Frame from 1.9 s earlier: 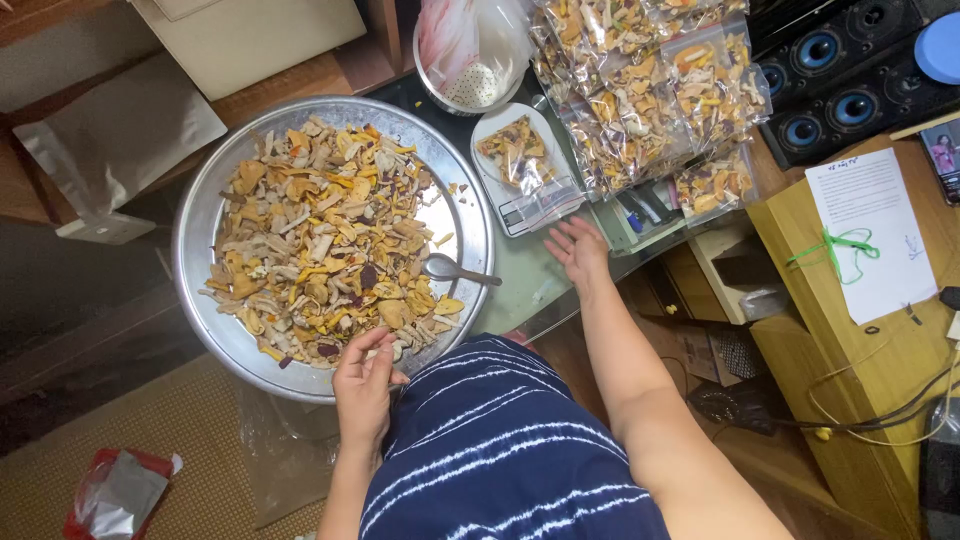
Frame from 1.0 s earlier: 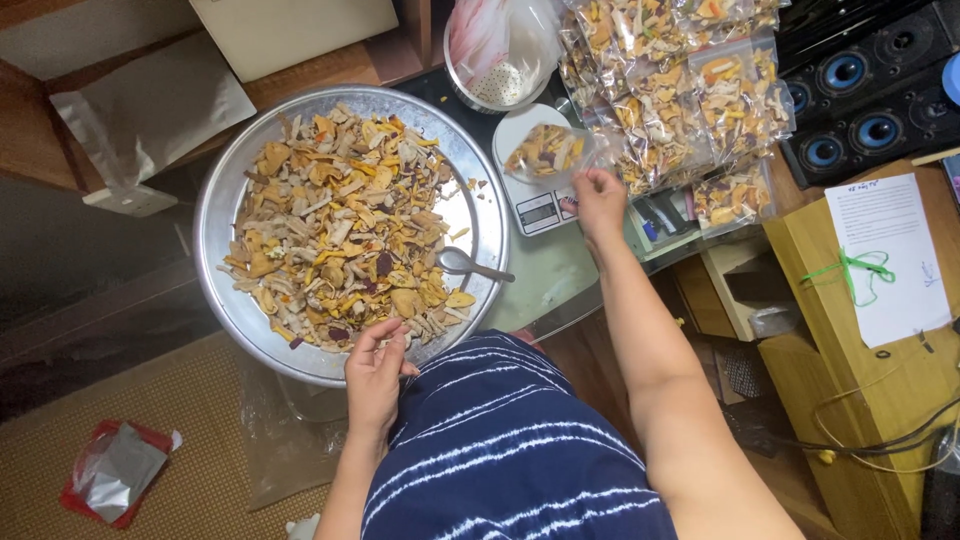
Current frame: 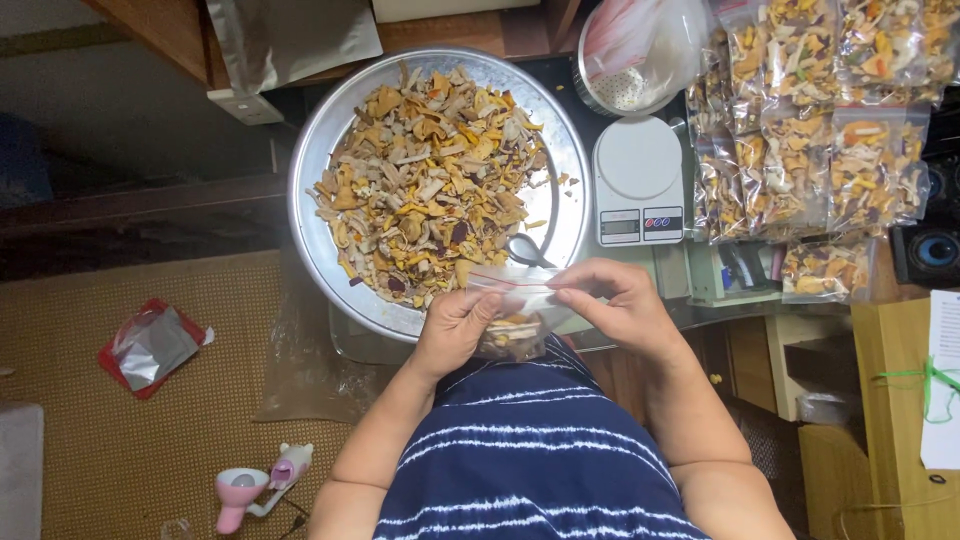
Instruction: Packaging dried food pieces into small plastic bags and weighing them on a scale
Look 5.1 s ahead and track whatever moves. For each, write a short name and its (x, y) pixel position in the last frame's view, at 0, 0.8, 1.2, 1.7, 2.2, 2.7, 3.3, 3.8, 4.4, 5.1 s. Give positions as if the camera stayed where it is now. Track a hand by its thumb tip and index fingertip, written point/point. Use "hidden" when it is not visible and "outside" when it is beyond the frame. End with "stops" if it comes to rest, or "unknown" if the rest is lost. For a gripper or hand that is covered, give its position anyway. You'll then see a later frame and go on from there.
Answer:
small zip bag filled with dried food: (513, 320) (516, 317) (517, 317) (519, 311) (521, 313) (523, 312) (524, 310) (522, 312) (518, 297) (520, 296)
left hand: (499, 298)/(517, 300) (502, 303)/(519, 307) (504, 302)/(517, 299) (510, 305)/(512, 291) (515, 305)/(515, 294) (518, 306)/(517, 292) (517, 304)/(518, 294) (517, 299)/(517, 291) (500, 289)/(504, 285) (503, 291)/(507, 287)
right hand: (562, 296)/(556, 288) (536, 297)/(545, 259) (531, 296)/(543, 267) (530, 304)/(542, 270) (526, 305)/(539, 273) (531, 307)/(541, 273) (530, 304)/(540, 277) (528, 298)/(543, 276) (553, 282)/(570, 243) (553, 284)/(576, 237)

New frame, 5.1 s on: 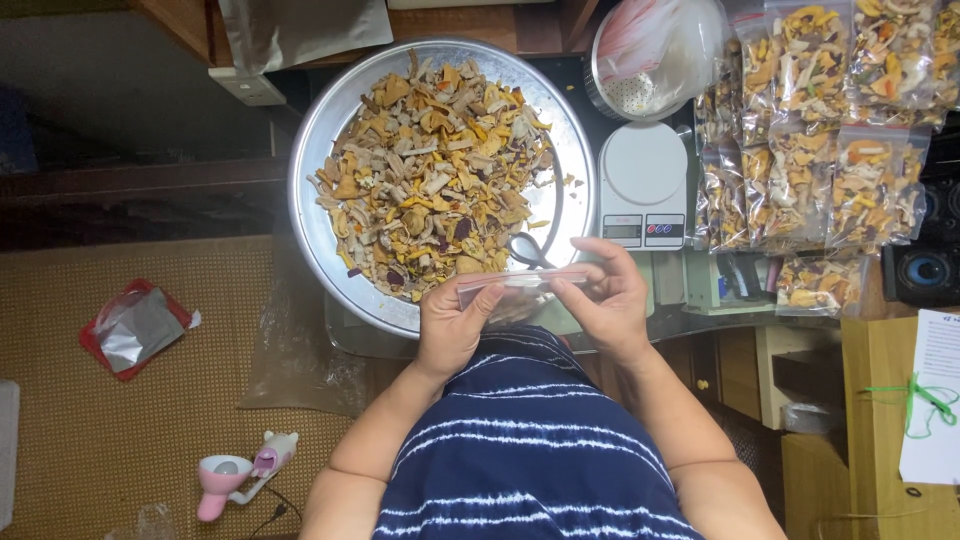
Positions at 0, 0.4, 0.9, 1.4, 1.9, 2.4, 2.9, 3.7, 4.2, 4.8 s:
small zip bag filled with dried food: (521, 293) (519, 289) (521, 289) (519, 297) (520, 299) (519, 296) (505, 291) (490, 267) (484, 273) (484, 276)
left hand: (507, 287)/(511, 283) (495, 281)/(500, 279) (493, 282)/(498, 280) (511, 289)/(515, 286) (516, 290)/(520, 286) (493, 282)/(515, 290) (513, 318)/(497, 265) (485, 296)/(483, 279) (409, 251)/(480, 228) (470, 277)/(475, 261)
right hand: (556, 281)/(580, 234) (571, 275)/(581, 225) (560, 281)/(589, 228) (537, 290)/(577, 229) (533, 293)/(574, 224) (537, 288)/(575, 226) (522, 289)/(553, 230) (513, 304)/(523, 259) stops

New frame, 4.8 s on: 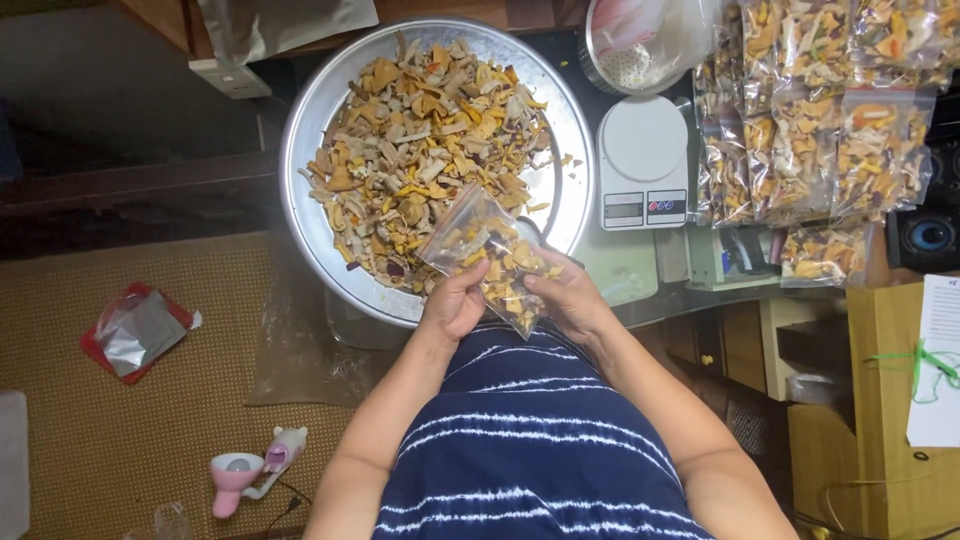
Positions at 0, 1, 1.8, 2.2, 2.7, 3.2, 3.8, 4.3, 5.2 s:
small zip bag filled with dried food: (494, 261) (526, 271) (652, 272) (674, 276) (676, 265) (667, 241) (682, 243) (758, 278) (825, 264)
left hand: (480, 262)/(484, 246) (489, 263)/(494, 242) (599, 267)/(591, 246) (610, 269)/(602, 251) (602, 257)/(598, 246) (577, 241)/(573, 247) (609, 243)/(604, 241) (660, 262)/(654, 268) (701, 284)/(694, 283)
right hand: (525, 281)/(530, 247) (560, 294)/(555, 266) (622, 298)/(617, 262) (634, 304)/(626, 266) (634, 298)/(626, 264) (651, 265)/(646, 265) (649, 297)/(646, 278) (716, 301)/(709, 300) (773, 292)/(784, 272)

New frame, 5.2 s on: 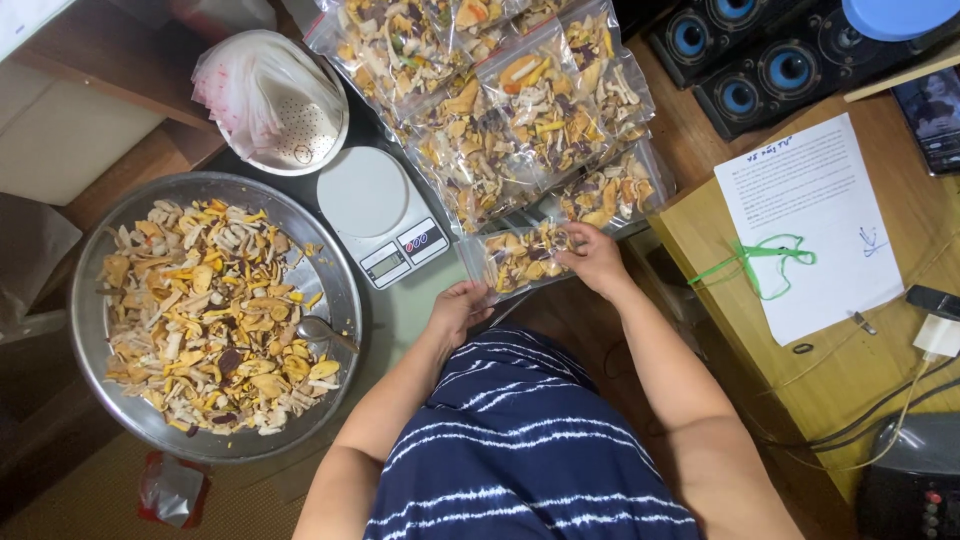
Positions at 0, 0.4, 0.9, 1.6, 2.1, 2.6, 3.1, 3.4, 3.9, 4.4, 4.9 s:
small zip bag filled with dried food: (521, 255) (529, 249) (517, 249) (512, 230) (515, 231) (462, 244) stops
small clear zip bag: hidden hidden hidden hidden hidden hidden hidden hidden hidden (256, 58) (232, 82)
left hand: (488, 285)/(482, 287) (496, 283)/(494, 289) (475, 270)/(477, 282) (524, 301)/(516, 247) (512, 287)/(512, 252) (451, 308)/(447, 295) (377, 329)/(378, 319) (316, 339)/(317, 329) (285, 363)/(288, 354) (295, 363)/(300, 353) (288, 359)/(290, 350)
right hand: (556, 260)/(566, 227) (576, 241)/(576, 220) (551, 230)/(553, 225) (528, 265)/(528, 227) (515, 261)/(513, 237) (493, 269)/(496, 227) (465, 267)/(455, 253) (389, 286)/(381, 277) (366, 165)/(371, 161) (273, 82)/(274, 80) (256, 98)/(257, 93)

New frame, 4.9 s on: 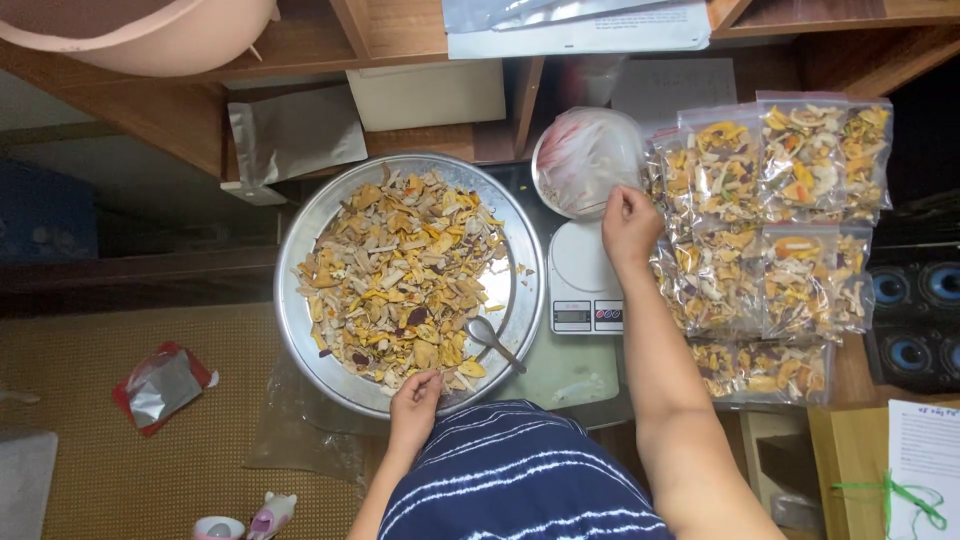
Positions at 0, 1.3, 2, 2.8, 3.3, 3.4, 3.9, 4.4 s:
small clear zip bag: (606, 172) (469, 364) (462, 362) (462, 365) (376, 396) (394, 392) (413, 385) (419, 383)
metal spoon: (494, 342) (494, 342) (494, 342) (494, 342) (494, 342) (474, 361) (476, 332) (452, 365)
left hand: (439, 384)/(439, 376) (501, 390)/(494, 391) (449, 378)/(452, 355) (459, 390)/(461, 367) (379, 399)/(383, 376) (391, 399)/(395, 379) (411, 386)/(412, 360) (414, 383)/(415, 358)
right hand: (615, 194)/(614, 189) (492, 372)/(487, 362) (492, 364)/(484, 357) (480, 379)/(478, 376) (517, 388)/(534, 362) (521, 378)/(525, 360) (531, 324)/(527, 320) (499, 319)/(491, 315)

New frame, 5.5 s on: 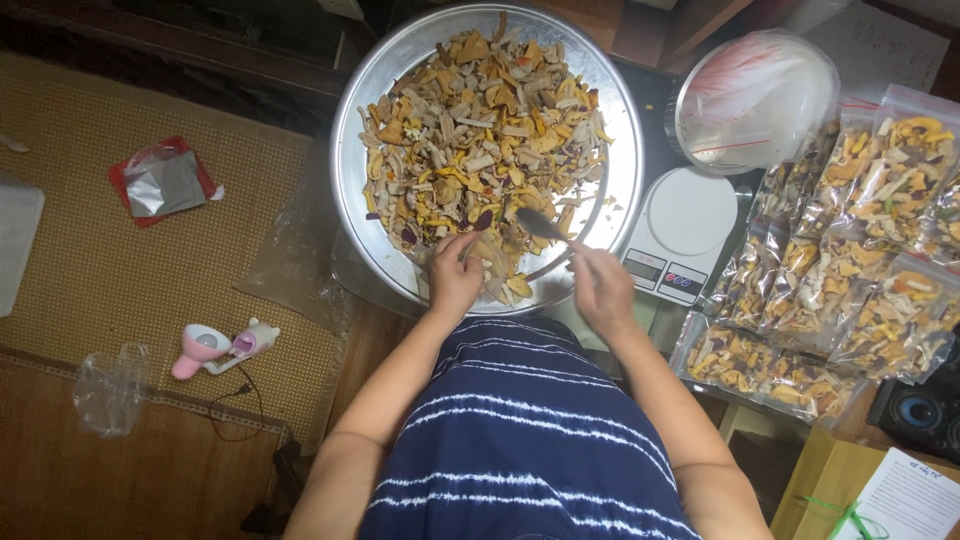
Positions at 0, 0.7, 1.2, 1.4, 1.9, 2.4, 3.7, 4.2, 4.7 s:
small clear zip bag: (482, 262) (478, 268) (479, 267) (484, 265) (497, 273) (489, 269) (494, 268) (500, 269) (495, 263)
metal spoon: (555, 234) (589, 191) (570, 221) (568, 224) (520, 260) (616, 206) (553, 246) (528, 263) (598, 225)
right hand: (573, 256)/(565, 242) (609, 200)/(605, 194) (594, 222)/(585, 216) (601, 229)/(589, 221) (538, 282)/(527, 268) (622, 227)/(622, 211) (589, 242)/(576, 234) (545, 281)/(534, 268) (610, 243)/(609, 230)

